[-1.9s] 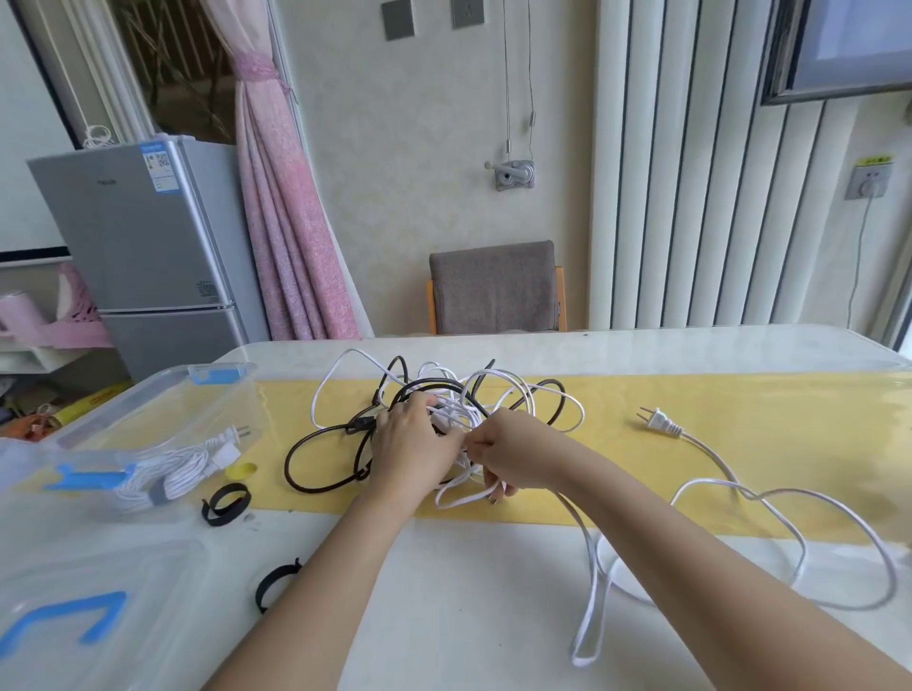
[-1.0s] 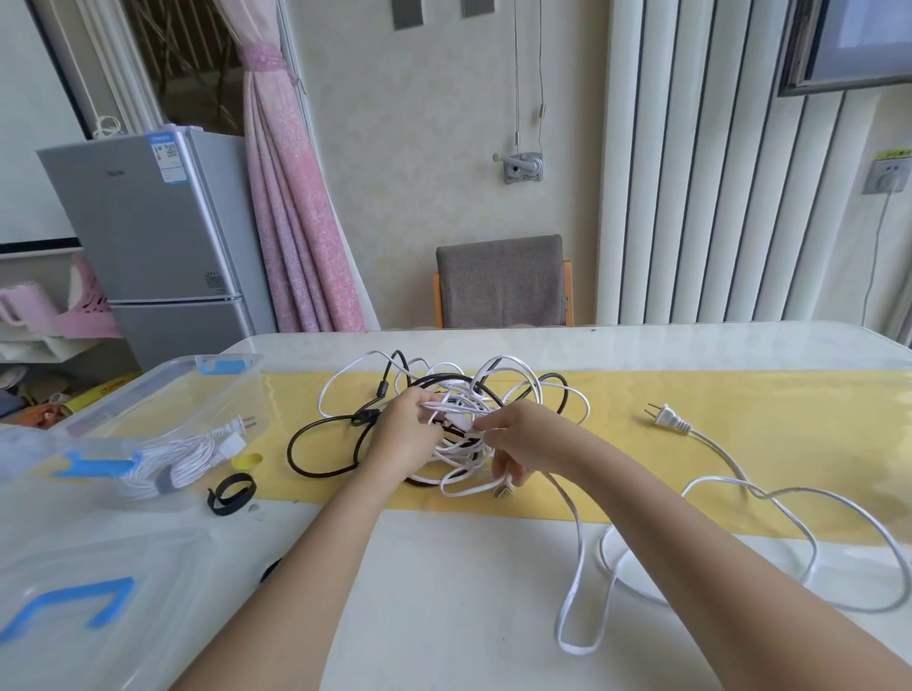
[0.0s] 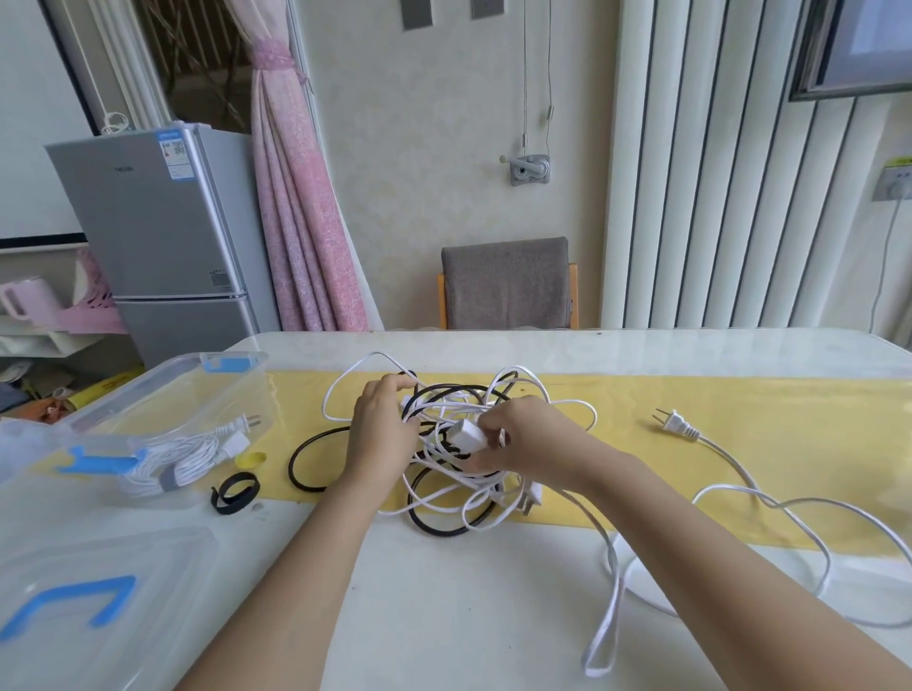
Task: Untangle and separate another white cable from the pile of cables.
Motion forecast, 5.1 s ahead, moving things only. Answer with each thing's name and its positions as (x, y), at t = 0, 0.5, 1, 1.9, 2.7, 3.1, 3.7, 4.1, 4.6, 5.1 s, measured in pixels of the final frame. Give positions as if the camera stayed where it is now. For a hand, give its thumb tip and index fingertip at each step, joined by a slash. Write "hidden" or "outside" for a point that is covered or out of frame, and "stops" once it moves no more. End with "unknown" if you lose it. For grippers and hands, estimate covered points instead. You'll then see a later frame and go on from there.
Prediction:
tangled bunch of black and white cables: (445, 435) (442, 396) (441, 398) (457, 394) (452, 402) (445, 403) (449, 413) (447, 413) (459, 417) (473, 415)
white extension cable with plug: (670, 539) (626, 539) (623, 540) (621, 534) (640, 539) (632, 542) (626, 566) stops
left hand: (410, 421)/(413, 383) (505, 462)/(454, 381) (428, 427)/(408, 377) (466, 445)/(465, 416) (477, 410)/(471, 442) (471, 425)/(474, 433) (459, 441)/(464, 441) (454, 423)/(470, 428) (396, 406)/(442, 383) (426, 419)/(440, 441)
right hand: (463, 461)/(500, 455) (508, 350)/(500, 366) (523, 386)/(493, 360) (576, 284)/(621, 334) (509, 536)/(506, 542) (487, 495)/(491, 514) (517, 415)/(495, 418) (523, 430)/(508, 415) (507, 408)/(516, 407) (559, 344)/(568, 304)

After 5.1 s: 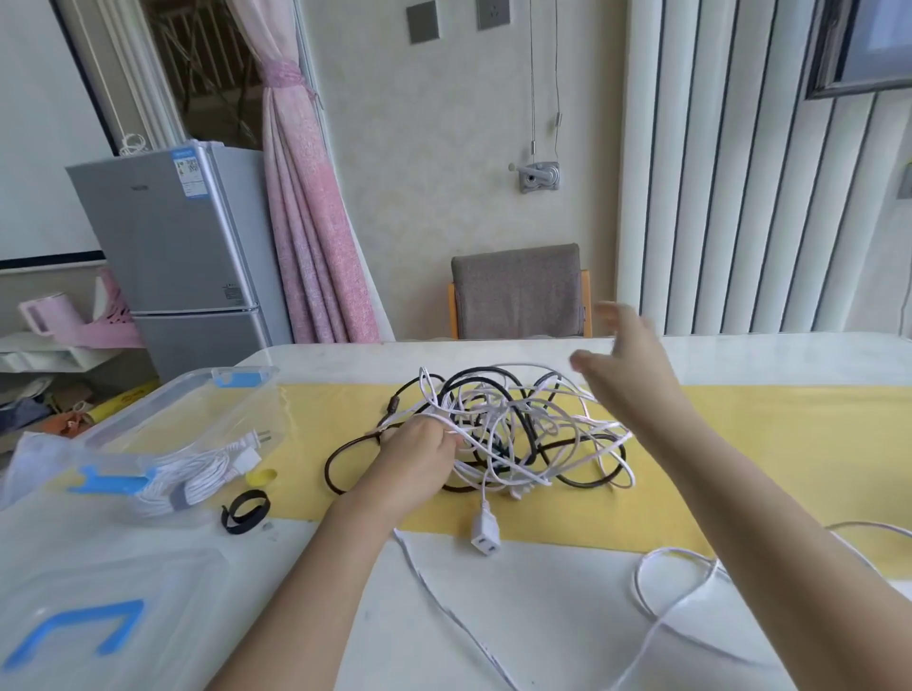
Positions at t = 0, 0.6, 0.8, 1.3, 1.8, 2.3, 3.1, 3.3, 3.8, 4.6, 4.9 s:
tangled bunch of black and white cables: (487, 429) (486, 414) (497, 419) (483, 413) (489, 421) (502, 416) (511, 422) (512, 423) (514, 431) (526, 447) (525, 445)
white extension cable with plug: (653, 596) (654, 609) (656, 608) (653, 607) (658, 607) (660, 605) (664, 613) (664, 610) (663, 608) (666, 607) (672, 611)
left hand: (439, 434)/(454, 457) (485, 445)/(490, 475) (494, 471)/(500, 496) (525, 476)/(522, 504) (503, 418)/(510, 411) (540, 426)/(526, 442) (522, 405)/(506, 413) (531, 425)/(521, 437) (516, 425)/(533, 439) (536, 398)/(518, 407) (532, 374)/(536, 401)
right hand: (576, 355)/(585, 313) (558, 410)/(561, 382) (589, 393)/(583, 398) (507, 448)/(517, 473) (559, 465)/(537, 462) (575, 444)/(542, 436) (593, 420)/(557, 430) (590, 434)/(562, 447) (535, 436)/(537, 442) (579, 397)/(608, 431) (584, 411)/(613, 433)

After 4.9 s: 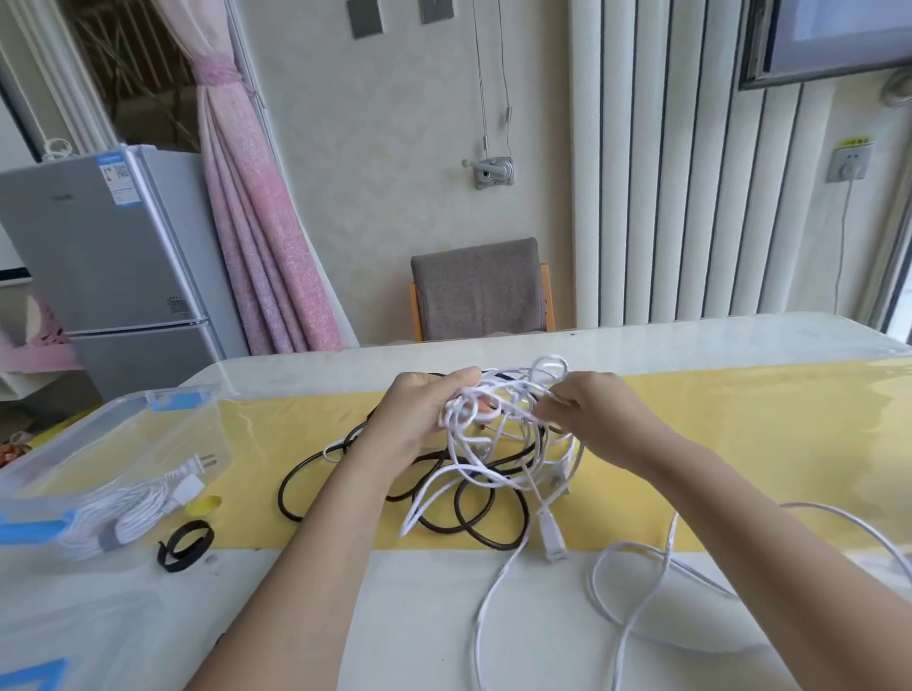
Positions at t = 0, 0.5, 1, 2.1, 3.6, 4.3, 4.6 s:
tangled bunch of black and white cables: (477, 449) (474, 452) (473, 452) (456, 453) (450, 453) (450, 456) (462, 456)
white extension cable with plug: (627, 606) (631, 597) (633, 595) (627, 592) (628, 580) (618, 578) (619, 564)
left hand: (481, 376)/(486, 404) (485, 362)/(474, 411) (440, 444)/(438, 450) (454, 419)/(458, 419) (416, 332)/(395, 362) (372, 339)/(398, 358) (439, 385)/(431, 442)
right hand: (536, 409)/(564, 430) (501, 388)/(509, 423) (515, 390)/(497, 405) (498, 425)/(483, 447) (472, 396)/(508, 408) (527, 379)/(502, 392) (487, 404)/(497, 403)

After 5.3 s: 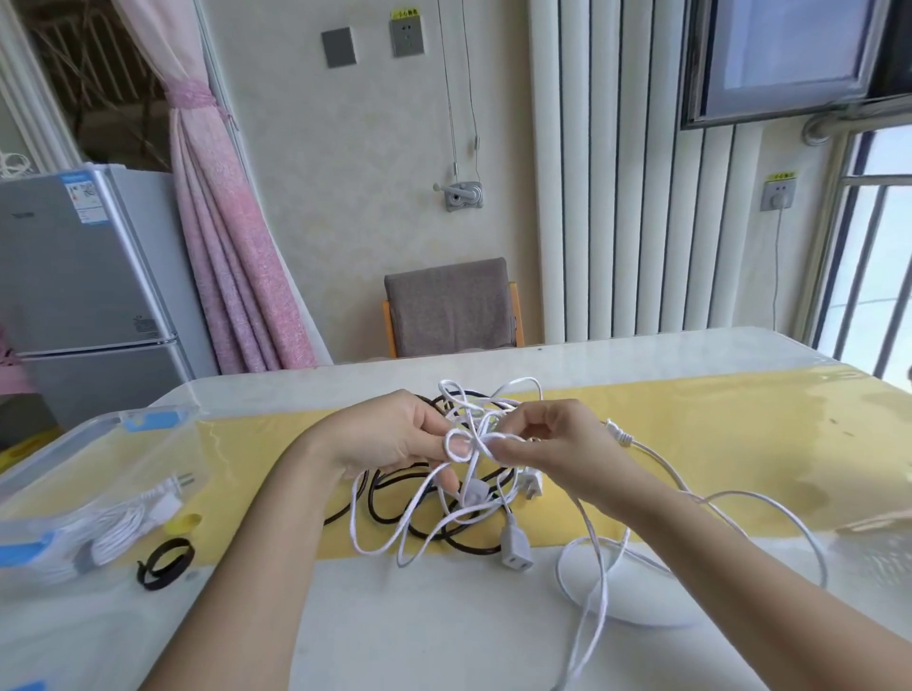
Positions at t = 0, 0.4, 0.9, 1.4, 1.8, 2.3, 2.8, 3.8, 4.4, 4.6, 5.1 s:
tangled bunch of black and white cables: (456, 466) (459, 471) (470, 469) (473, 477) (478, 499) (524, 568) (478, 493) (463, 481) (468, 482) (462, 482) (422, 484)
white extension cable with plug: (601, 563) (617, 572) (628, 569) (628, 578) (662, 576) (641, 551) (609, 510) (632, 596) (709, 512) (664, 544) (552, 556)
left hand: (480, 450)/(483, 464) (459, 495)/(464, 493) (410, 384)/(433, 392) (459, 489)/(458, 515) (435, 380)/(467, 407) (477, 515)/(535, 472) (480, 620)/(462, 628) (495, 545)/(481, 529) (381, 523)/(397, 505) (462, 477)/(481, 455) (483, 511)/(487, 509)
right hand: (481, 447)/(503, 457) (514, 467)/(517, 500) (544, 493)/(549, 528) (561, 490)/(557, 509) (546, 419)/(527, 400) (582, 313)/(561, 324) (685, 354)/(721, 334) (607, 464)/(623, 479) (791, 487)/(771, 499) (615, 448)/(551, 437) (529, 473)/(509, 482)

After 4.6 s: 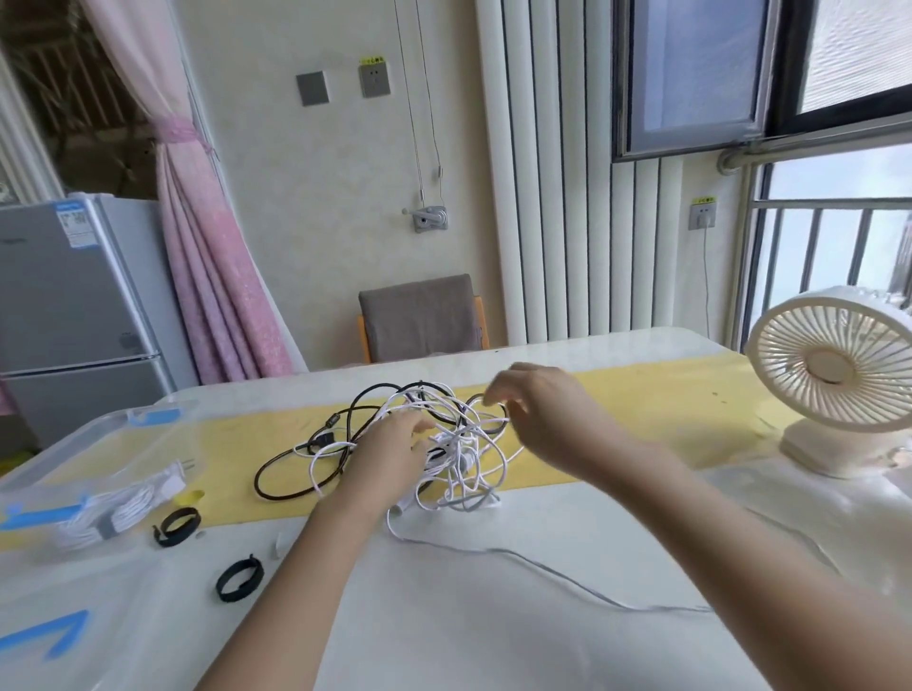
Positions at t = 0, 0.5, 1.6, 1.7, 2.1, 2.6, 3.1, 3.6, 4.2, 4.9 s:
tangled bunch of black and white cables: (420, 442) (390, 446) (396, 449) (394, 449) (397, 442) (402, 439) (390, 446) (397, 441) (382, 443) (404, 445)
white extension cable with plug: (556, 463) (490, 493) (498, 506) (495, 507) (517, 432) (563, 453) (504, 500) (530, 463) (482, 501) (568, 505)
left hand: (420, 437)/(435, 422) (438, 465)/(441, 465) (439, 452)/(433, 444) (454, 447)/(446, 459) (446, 445)/(465, 449) (393, 407)/(422, 427) (386, 409)/(407, 437) (403, 435)/(420, 453) (389, 422)/(385, 457) (354, 415)/(367, 404)
right hand: (523, 400)/(480, 397) (471, 431)/(457, 441) (452, 439)/(487, 446) (437, 439)/(476, 449) (435, 220)/(457, 275) (581, 351)/(578, 350) (389, 421)/(443, 445) (509, 289)/(512, 322) (399, 458)/(442, 462) (611, 425)/(614, 429)

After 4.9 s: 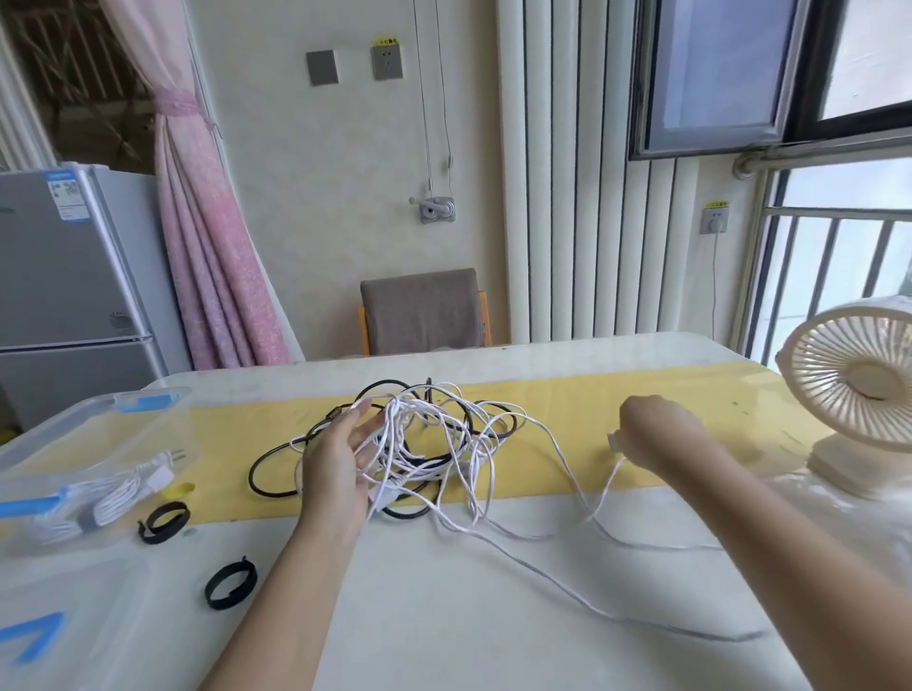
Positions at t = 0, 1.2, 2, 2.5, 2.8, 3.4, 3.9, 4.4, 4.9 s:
white extension cable with plug: (584, 516) (600, 565) (561, 569) (556, 518) (505, 549) (549, 522) (539, 523) (516, 532) (520, 504)
left hand: (361, 410)/(375, 400) (389, 404)/(411, 384) (334, 408)/(351, 406) (374, 409)/(386, 403) (402, 427)/(409, 399) (411, 422)/(437, 404) (410, 412)/(429, 402) (421, 427)/(433, 409) (393, 452)/(396, 444)
right hand: (633, 432)/(636, 437) (564, 545)/(605, 543) (487, 546)/(481, 535) (578, 485)/(573, 496) (469, 460)/(467, 473) (487, 437)/(507, 451) (498, 429)/(493, 423) (494, 433)/(496, 445) (526, 397)/(504, 419)

